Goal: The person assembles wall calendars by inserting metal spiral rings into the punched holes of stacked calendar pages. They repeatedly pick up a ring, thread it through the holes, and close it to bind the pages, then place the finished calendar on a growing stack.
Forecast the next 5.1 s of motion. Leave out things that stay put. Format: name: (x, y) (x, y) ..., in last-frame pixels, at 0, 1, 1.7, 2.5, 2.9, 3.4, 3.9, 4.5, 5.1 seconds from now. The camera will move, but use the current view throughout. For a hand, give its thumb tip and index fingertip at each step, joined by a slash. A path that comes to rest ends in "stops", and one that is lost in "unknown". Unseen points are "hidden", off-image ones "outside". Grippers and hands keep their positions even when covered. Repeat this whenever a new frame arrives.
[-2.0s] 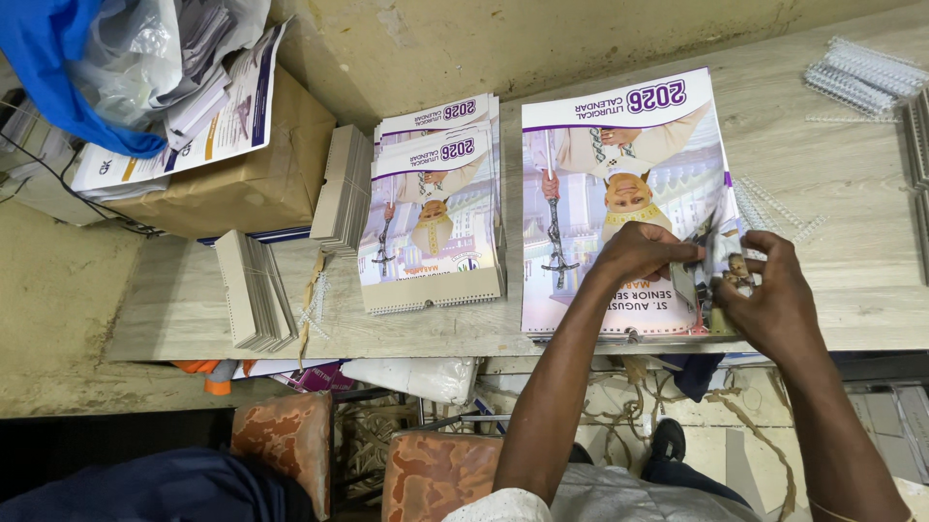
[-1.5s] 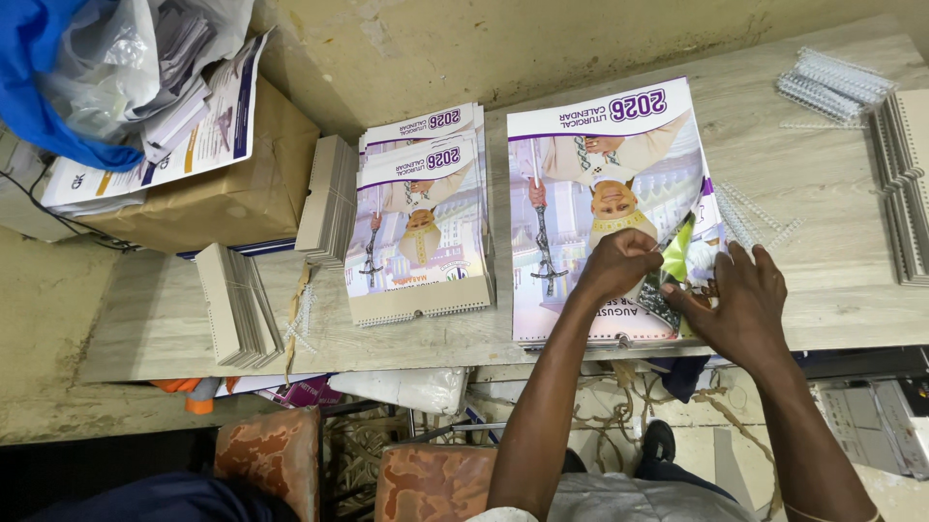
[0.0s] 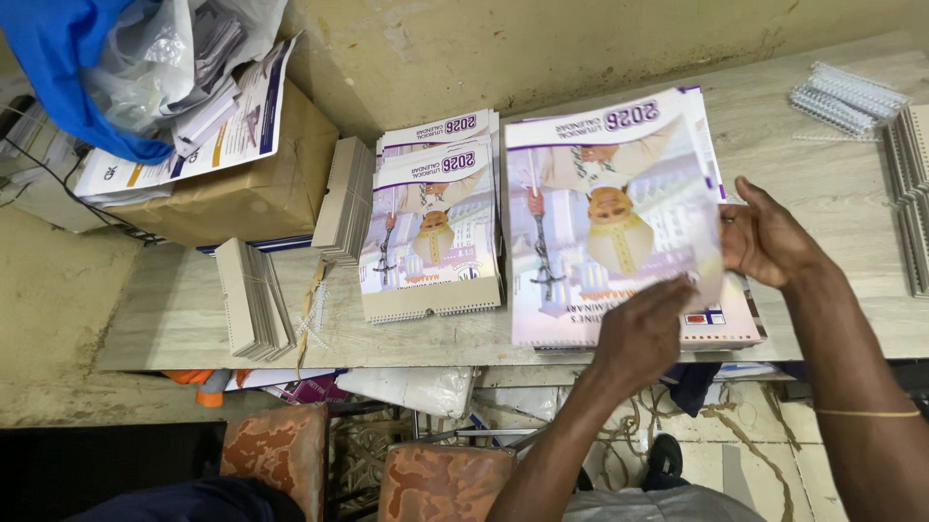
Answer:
2026 liturgical calendar: (613, 210) (683, 134) (664, 148) (646, 237) (650, 236) (633, 240) stops
punched cardboard strip: hidden hidden hidden outside outside (729, 331) (686, 344) (664, 351) (667, 350)
left hand: (669, 317)/(700, 293) (579, 222)/(562, 208) (574, 250)/(556, 274) (554, 356)/(563, 368) (557, 353)/(567, 367) (552, 363)/(565, 369) (536, 361)/(551, 359) (545, 365)/(556, 369) (544, 365)/(554, 371)
right hand: (723, 188)/(692, 208) (792, 201)/(791, 213) (768, 220)/(764, 228) outside outside (884, 336)/(844, 326) (816, 341)/(805, 327) (835, 298)/(820, 290) (849, 216)/(859, 220)

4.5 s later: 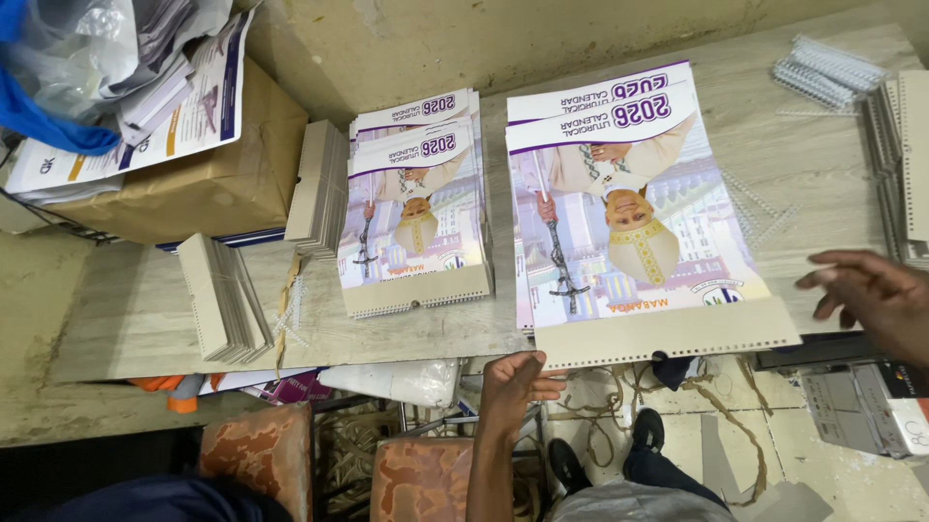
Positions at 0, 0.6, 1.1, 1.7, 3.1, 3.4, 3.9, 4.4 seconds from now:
2026 liturgical calendar: (631, 220) (637, 209) (626, 214) (622, 222) (626, 211) (609, 213) (607, 226) (607, 225)
punched cardboard strip: (665, 334) (668, 329) (667, 330) (664, 330) (652, 332) (626, 336) stops
white wire binding ring: hidden (850, 177) (589, 359) (594, 361) (585, 359) (553, 362) (559, 365) (560, 364)
white wire binding ring: hidden hidden hidden hidden (765, 180) (769, 151) (670, 361) (684, 358)
left hand: (544, 354)/(554, 356) (542, 353)/(552, 359) (543, 353)/(552, 361) (559, 362)/(558, 351) (566, 354)/(557, 375) (552, 351)/(542, 372) (618, 343)/(636, 368) (635, 357)/(638, 367)
right hand: (830, 274)/(813, 266) (838, 191)/(846, 194) (598, 378)/(575, 363) (595, 382)/(587, 400) (753, 185)/(765, 175) (786, 176)/(770, 155) (690, 373)/(659, 360) (700, 375)/(659, 359)

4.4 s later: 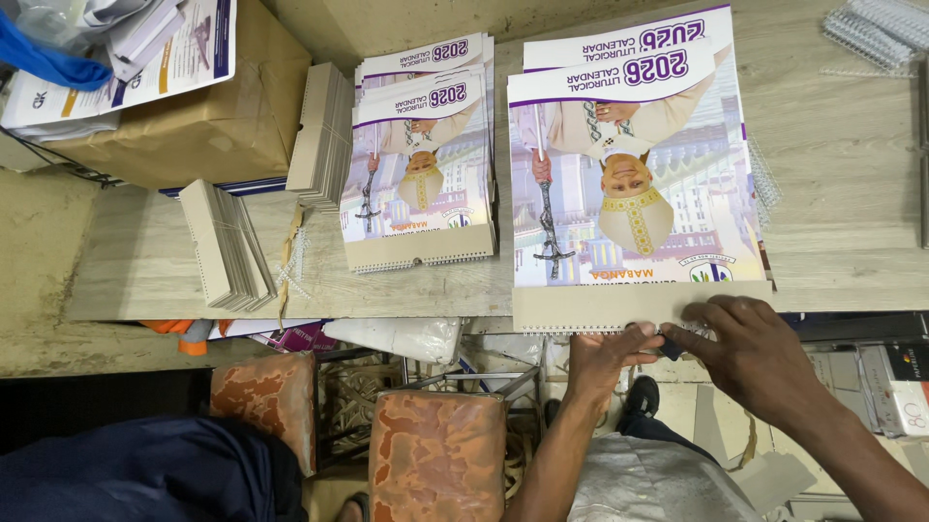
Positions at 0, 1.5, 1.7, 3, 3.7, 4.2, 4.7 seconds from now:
2026 liturgical calendar: (629, 184) (632, 184) (635, 208) (411, 169) stops
2026 liturgical calendar: hidden (633, 36) (633, 36) (642, 151) (641, 144) (655, 89) (702, 142)
punched cardboard strip: (642, 306) (639, 305) (637, 330) (406, 242) stops
white wire binding ring: (566, 329) (566, 325) (559, 341) (369, 262) stops
white wire binding ring: (697, 329) (708, 328) (692, 357) (443, 252) stops
left hand: (645, 326)/(647, 336) (631, 329)/(620, 329) (532, 329)/(535, 338) (585, 287)/(589, 264) (588, 286)/(566, 273) (542, 133)/(546, 141) (559, 196)/(550, 188)
right hand: (710, 347)/(669, 328) (703, 327)/(686, 345) (697, 351)/(674, 382) (526, 369)/(514, 361) (754, 123)/(724, 152) (789, 93)/(777, 85) (757, 194)/(756, 200)

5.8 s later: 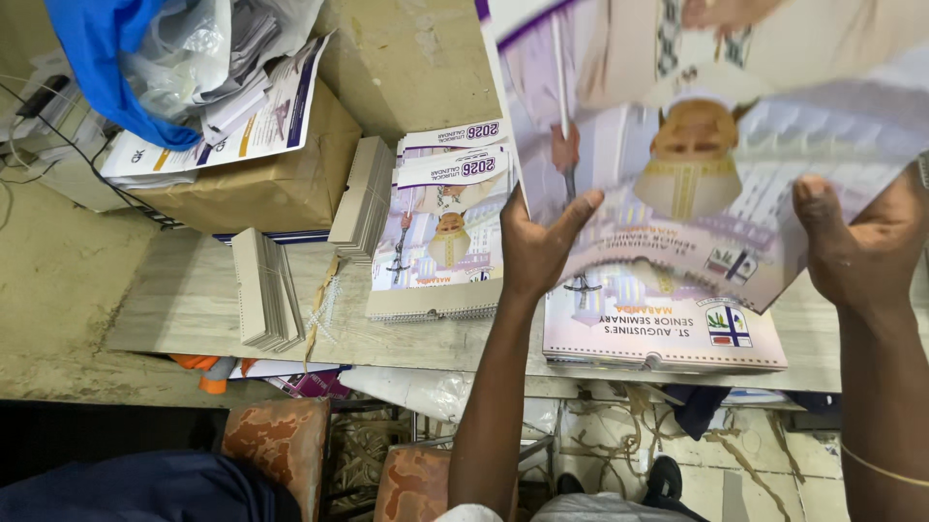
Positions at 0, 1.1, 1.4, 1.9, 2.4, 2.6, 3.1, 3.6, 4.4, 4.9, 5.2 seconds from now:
2026 liturgical calendar: (697, 130) (661, 208) (639, 278) (635, 281) (641, 280) (638, 274) stops
punched cardboard strip: hidden hidden outside outside (886, 174) (686, 334) (718, 381) (677, 389) (656, 388) stops
white wire binding ring: hidden hidden hidden hidden hidden hidden hidden hidden (779, 236) (810, 193) (598, 401)
left hand: (591, 197)/(563, 164) (568, 356)/(559, 372) (553, 388)/(547, 402) (550, 391)/(551, 400) (556, 387)/(566, 397) (554, 387)/(539, 409) (533, 379)/(537, 408) (538, 393)/(528, 422) (534, 394)/(535, 414) (531, 395)/(538, 395) (538, 396)/(547, 401)
right hand: (815, 175)/(836, 172) (748, 262)/(738, 257) outside outside outside (817, 391)/(784, 373) (861, 419)/(842, 408) (823, 424)/(801, 405) (774, 241)/(780, 228) (803, 198)/(804, 189) (603, 419)/(575, 402)

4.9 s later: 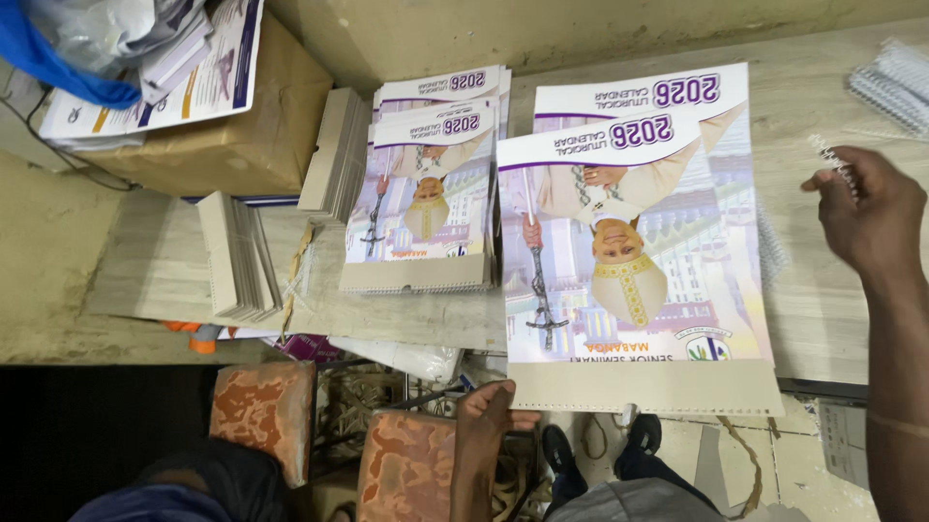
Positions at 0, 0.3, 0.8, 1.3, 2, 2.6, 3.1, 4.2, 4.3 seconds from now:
2026 liturgical calendar: (624, 258) (617, 260) (607, 278) (609, 281) (610, 283) (631, 261) (633, 250) (628, 250) (631, 258)
white wire binding ring: (835, 164) (576, 404) (572, 413) (579, 405) (583, 409) (559, 400) stops
white wire binding ring: hidden hidden hidden hidden hidden (775, 244) (926, 145) (849, 234) (857, 229)
left hand: (510, 384)/(519, 381) (518, 385)/(528, 389) (527, 400)/(538, 396) (538, 405)/(537, 391) (540, 401)/(535, 373) (532, 382)/(530, 397) (533, 380)/(525, 393) (535, 378)/(520, 394) (549, 386)/(540, 403)
right hand: (826, 170)/(828, 159) (581, 421)/(552, 405) (576, 429)/(548, 406) (591, 407)/(591, 418) (621, 395)/(616, 422) (769, 234)/(789, 213) outside (842, 228)/(841, 221) (870, 236)/(849, 226)

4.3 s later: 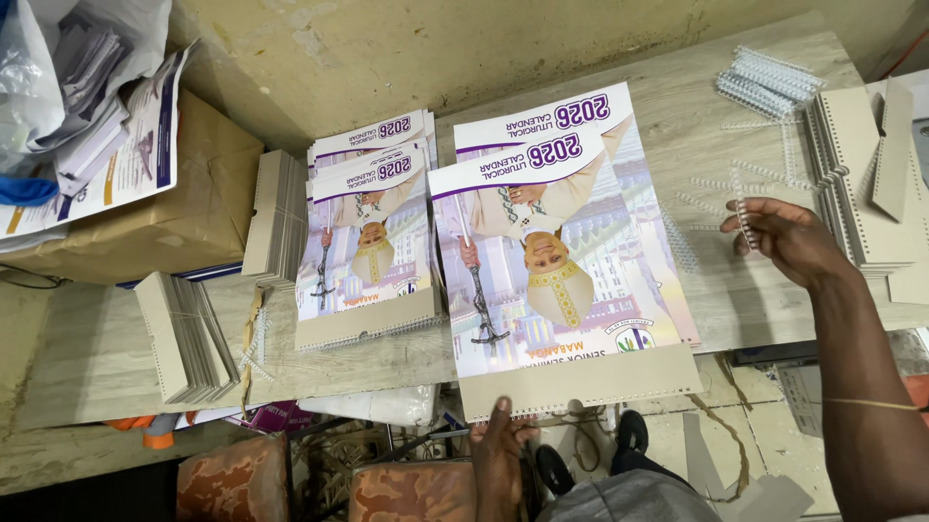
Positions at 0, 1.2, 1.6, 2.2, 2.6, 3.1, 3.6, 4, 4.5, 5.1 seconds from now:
2026 liturgical calendar: (552, 268) (540, 283) (540, 282) (544, 276) (548, 288) (332, 325) (333, 266) (345, 265) stops
2026 liturgical calendar: (543, 115) (543, 115) (543, 115) (543, 115) (543, 115) (543, 115) (543, 115) (580, 210) (575, 211) (568, 205)
punched cardboard strip: (579, 383) (567, 394) (568, 389) (565, 384) (578, 400) (355, 394) (352, 331) stops
white wire binding ring: (520, 415) (511, 424) (503, 422) (502, 418) (514, 427) (322, 412) (322, 352) (318, 363) stops
white wire binding ring: (742, 213) (635, 406) (639, 402) (634, 395) (641, 414) (393, 408) (388, 338) (394, 344) stops
left hand: (506, 403)/(502, 422) (576, 396)/(602, 407) (591, 405)/(582, 425) (590, 406)/(590, 417) (503, 419)/(501, 427) (315, 405)/(319, 415) (323, 338)/(327, 364) (531, 360)/(532, 328) (525, 351)/(524, 350) (522, 351)/(505, 343)
right hand: (752, 217)/(734, 212) (608, 408)/(615, 410) (616, 409)/(614, 436) (663, 373)/(668, 400) (652, 401)/(646, 426) (410, 391)/(407, 431) (401, 319)/(413, 329) (467, 427)/(459, 415) (539, 425)/(528, 416) (561, 359)/(559, 356)

